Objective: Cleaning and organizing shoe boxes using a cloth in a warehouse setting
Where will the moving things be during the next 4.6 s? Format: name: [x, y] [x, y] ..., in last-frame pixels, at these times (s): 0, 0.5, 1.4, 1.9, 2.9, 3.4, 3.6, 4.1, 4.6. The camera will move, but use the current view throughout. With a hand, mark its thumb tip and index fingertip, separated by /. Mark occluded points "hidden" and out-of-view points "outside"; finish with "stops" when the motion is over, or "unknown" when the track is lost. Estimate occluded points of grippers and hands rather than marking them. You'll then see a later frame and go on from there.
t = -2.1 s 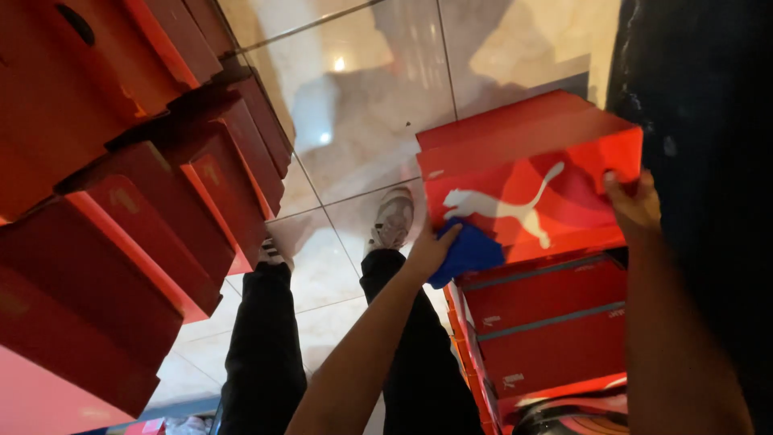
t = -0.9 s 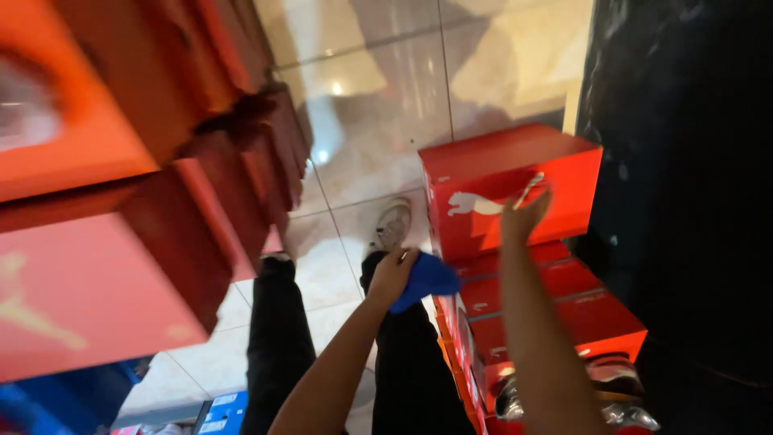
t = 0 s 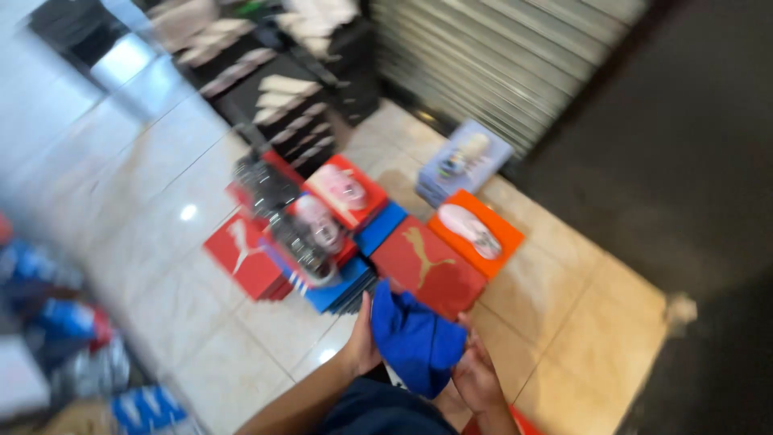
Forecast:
blue cloth: [417, 341] [331, 341] [115, 246] [257, 240] [228, 254] [189, 331] [214, 401] [325, 423] [457, 313]
red Puma shoe box: [245, 254] [245, 254] [245, 254] [245, 254] [203, 250] [187, 290] [218, 334] [307, 347] [409, 279]
left hand: [365, 296]/[404, 297] [287, 339]/[303, 319] [103, 263]/[109, 262] [200, 214]/[201, 210] [135, 184]/[147, 184] [95, 211]/[115, 219] [129, 254]/[150, 258] [249, 261]/[263, 268] [373, 209]/[373, 217]
right hand: [463, 355]/[459, 323] [386, 338]/[347, 348] [113, 259]/[123, 249] [253, 245]/[262, 240] [223, 265]/[230, 264] [166, 356]/[195, 347] [186, 432]/[222, 416] outside [457, 335]/[457, 331]

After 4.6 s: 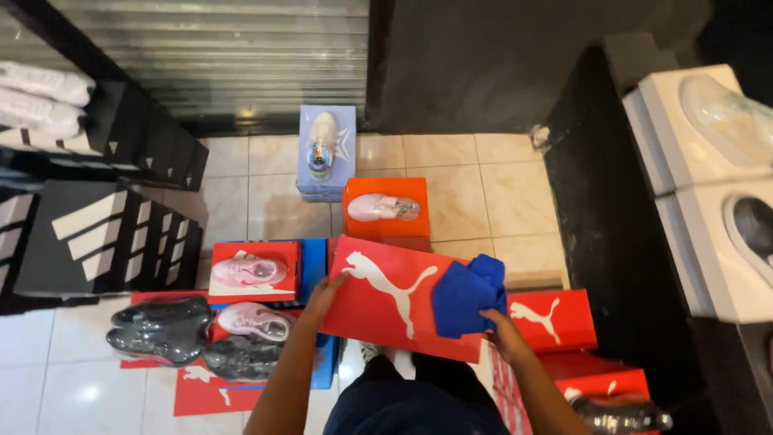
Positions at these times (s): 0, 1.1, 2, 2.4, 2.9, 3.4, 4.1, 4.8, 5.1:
blue cloth: [469, 296] [348, 246] [373, 215] [361, 213] [351, 216] [409, 208] [336, 235] [404, 246] [368, 240]
red Puma shoe box: [403, 297] [389, 236] [374, 233] [382, 239] [390, 243] [380, 247] [384, 242] [381, 248] [383, 250]
left hand: [343, 276]/[342, 280] [319, 241]/[319, 247] [326, 236]/[315, 238] [321, 238]/[319, 249] [321, 238]/[321, 254] [316, 239]/[317, 253] [314, 241]/[319, 239] [315, 239]/[317, 242] [321, 242]/[317, 245]
right hand: [485, 314]/[478, 308] [344, 270]/[333, 253] [364, 200]/[372, 198] [351, 205]/[353, 205] [347, 212]/[340, 210] [395, 219]/[391, 210] [323, 260]/[321, 230] [392, 266]/[387, 238] [358, 256]/[362, 228]

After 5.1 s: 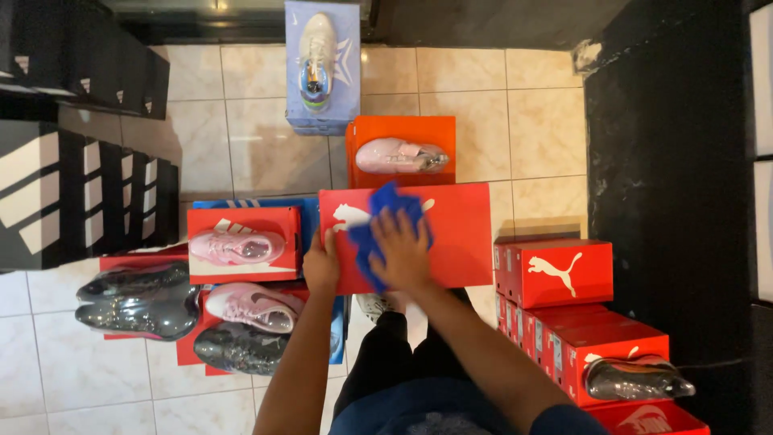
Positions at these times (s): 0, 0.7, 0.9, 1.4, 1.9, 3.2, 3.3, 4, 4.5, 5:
blue cloth: [389, 230] [476, 257] [475, 248] [475, 287] [382, 276] [384, 323] [411, 329] [365, 301] [329, 240] [327, 237]
red Puma shoe box: [407, 237] [405, 236] [408, 239] [408, 236] [413, 235] [408, 232] [407, 239] [433, 262] [415, 242] [411, 230]
left hand: [329, 232]/[322, 229] [337, 228]/[322, 231] [342, 231]/[323, 232] [341, 228]/[326, 230] [346, 224]/[329, 226] [341, 230]/[322, 230] [340, 235]/[318, 232] [388, 303]/[353, 289] [342, 234]/[343, 235] [342, 236]/[335, 235]
right hand: [377, 250]/[381, 214] [468, 247]/[479, 243] [466, 241]/[477, 235] [465, 282]/[483, 275] [394, 262]/[381, 263] [374, 314]/[379, 306] [402, 328]/[402, 313] [471, 288]/[469, 241] [466, 276]/[477, 213] [454, 273]/[475, 212]

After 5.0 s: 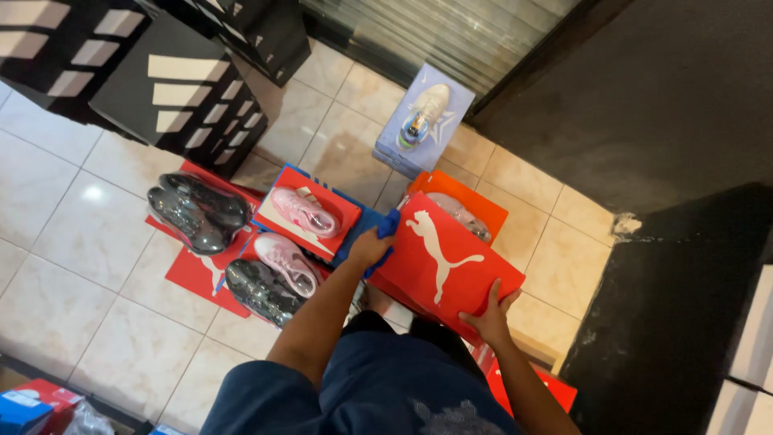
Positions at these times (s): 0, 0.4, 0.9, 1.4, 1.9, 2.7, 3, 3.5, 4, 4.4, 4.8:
blue cloth: [378, 237] [354, 292] [459, 173] [443, 161] [437, 164] [495, 211] [430, 172] [441, 160] [496, 205] [457, 194] [399, 326]
red Puma shoe box: [443, 266] [448, 281] [467, 244] [458, 231] [459, 233] [453, 226] [449, 231] [454, 228] [447, 234] [446, 236] [431, 270]
left hand: [392, 241]/[383, 240] [375, 267]/[362, 272] [483, 196]/[471, 166] [474, 182]/[470, 159] [469, 187]/[466, 164] [512, 240]/[514, 213] [465, 199]/[464, 170] [476, 187]/[466, 162] [514, 240]/[515, 213] [482, 227]/[487, 197] [393, 323]/[400, 320]
right hand: [459, 316]/[498, 280] [491, 309]/[505, 282] [549, 252]/[536, 236] [515, 268]/[517, 240] [521, 272]/[521, 245] [512, 267]/[511, 234] [510, 271]/[510, 238] [514, 270]/[511, 241] [513, 269]/[510, 238] [508, 268]/[511, 233] [513, 303]/[511, 290]

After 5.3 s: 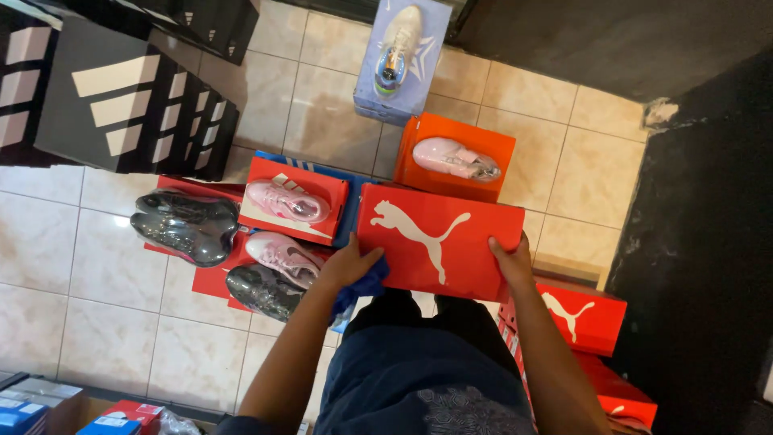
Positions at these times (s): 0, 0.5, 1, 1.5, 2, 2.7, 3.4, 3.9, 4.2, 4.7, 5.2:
blue cloth: [361, 283] [407, 308] [593, 368] [583, 350] [572, 344] [572, 358] [521, 430] outside outside [222, 399] [261, 313]
red Puma shoe box: [437, 242] [494, 262] [658, 335] [636, 322] [616, 321] [610, 342] stops
left hand: [378, 249]/[351, 238] [434, 267]/[406, 266] [612, 340]/[572, 330] [596, 324]/[572, 324] [572, 324]/[558, 323] [570, 322]/[560, 343] outside outside outside outside [164, 335]/[160, 329]
right hand: [486, 235]/[512, 224] [549, 263]/[555, 252] [710, 334]/[698, 336] [667, 317]/[665, 326] [639, 329]/[641, 327] [621, 340]/[632, 334] [540, 432]/[527, 404] outside outside [213, 407]/[229, 381] [256, 316]/[270, 307]

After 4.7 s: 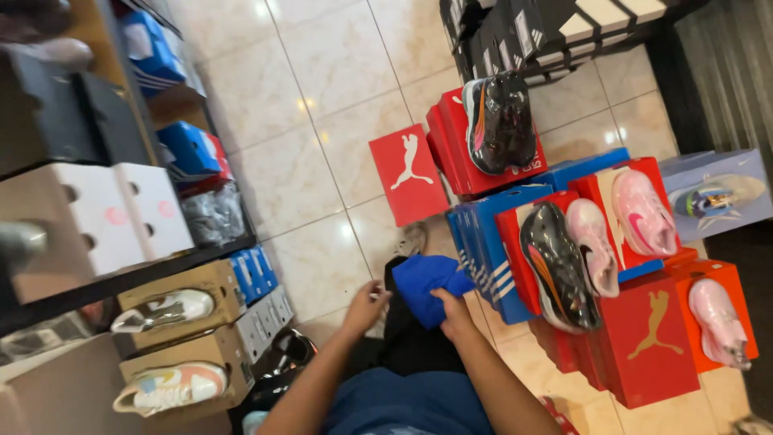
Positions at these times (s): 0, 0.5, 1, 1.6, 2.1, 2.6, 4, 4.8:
blue cloth: [430, 286] [426, 239] [416, 235] [431, 280] outside outside outside outside
red Puma shoe box: [409, 174] [409, 174] [416, 190] [405, 208] [477, 318] outside [711, 414] [725, 425]
left hand: [390, 293]/[381, 282] [385, 174]/[382, 164] [407, 151]/[404, 142] [377, 123]/[369, 115] [495, 242]/[490, 212] outside [753, 386]/[739, 357] outside/[753, 362]
right hand: [429, 287]/[440, 280] [427, 239]/[433, 243] [419, 235]/[419, 232] [442, 279]/[440, 275] outside outside outside outside

